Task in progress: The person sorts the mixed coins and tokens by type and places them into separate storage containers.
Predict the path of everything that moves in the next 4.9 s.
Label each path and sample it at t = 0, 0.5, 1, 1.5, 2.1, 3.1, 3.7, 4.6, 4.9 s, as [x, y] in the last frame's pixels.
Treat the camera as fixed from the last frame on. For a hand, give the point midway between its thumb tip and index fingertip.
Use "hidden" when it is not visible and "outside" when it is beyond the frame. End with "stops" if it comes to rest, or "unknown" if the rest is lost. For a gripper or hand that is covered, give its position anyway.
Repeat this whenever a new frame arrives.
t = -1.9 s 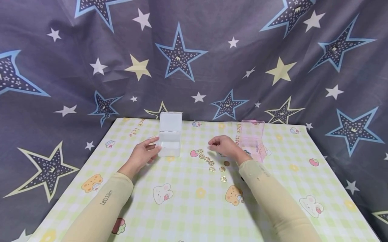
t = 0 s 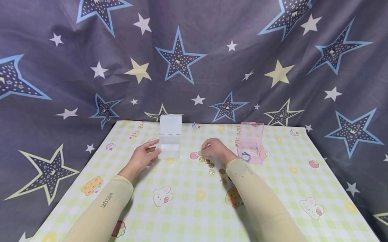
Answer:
gold coin: [199, 154] [201, 154] [202, 154] [203, 153] [196, 142] [183, 145] [180, 146] hidden hidden
right hand: [197, 151] [198, 150] [198, 150] [199, 148] [192, 139] [179, 141] [177, 142] [178, 143] [188, 141]

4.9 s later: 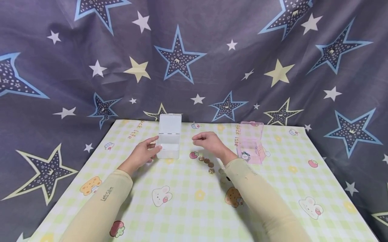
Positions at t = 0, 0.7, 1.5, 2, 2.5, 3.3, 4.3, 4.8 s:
right hand: [188, 140] [197, 153] [196, 159] [196, 160] [196, 159] [196, 160] [196, 155] [198, 151]

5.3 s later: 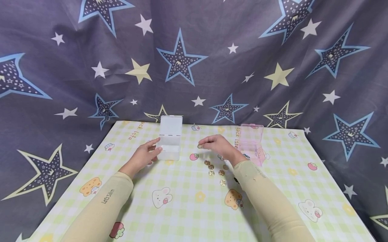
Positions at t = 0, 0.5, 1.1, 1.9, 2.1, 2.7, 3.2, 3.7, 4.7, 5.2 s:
gold coin: [199, 147] [193, 144] [185, 143] [181, 145] [179, 146] [178, 147] hidden hidden hidden hidden
right hand: [195, 144] [189, 142] [182, 140] [177, 143] [176, 143] [174, 145] [174, 145] [176, 146] [188, 146] [196, 147]

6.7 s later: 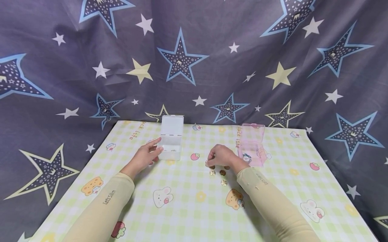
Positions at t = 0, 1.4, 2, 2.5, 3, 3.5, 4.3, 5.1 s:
gold coin: [207, 163] [207, 162] [207, 162] [207, 162] [206, 162] [204, 160] [197, 155] [192, 152]
right hand: [203, 163] [202, 163] [202, 162] [202, 161] [201, 161] [199, 157] [193, 152] [187, 150]

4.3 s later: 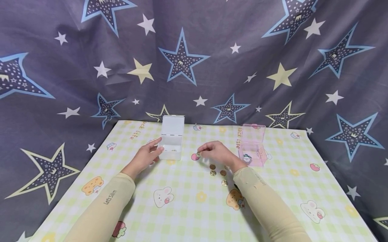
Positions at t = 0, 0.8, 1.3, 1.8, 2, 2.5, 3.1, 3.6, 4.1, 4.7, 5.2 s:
gold coin: [198, 155] [193, 152] [187, 151] [184, 149] [183, 149] [182, 147] hidden hidden hidden hidden hidden
right hand: [194, 152] [188, 150] [182, 149] [178, 148] [178, 148] [178, 146] [179, 147] [195, 150] [205, 163] stops

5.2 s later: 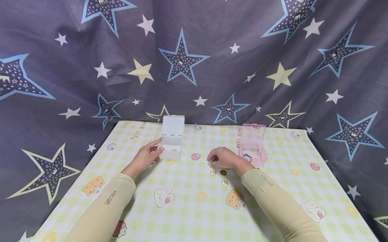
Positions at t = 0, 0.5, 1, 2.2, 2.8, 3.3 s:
gold coin: [210, 164] [210, 163] [210, 163] [208, 162] [206, 162] [202, 158]
right hand: [205, 163] [205, 163] [205, 163] [204, 161] [202, 160] [199, 156]

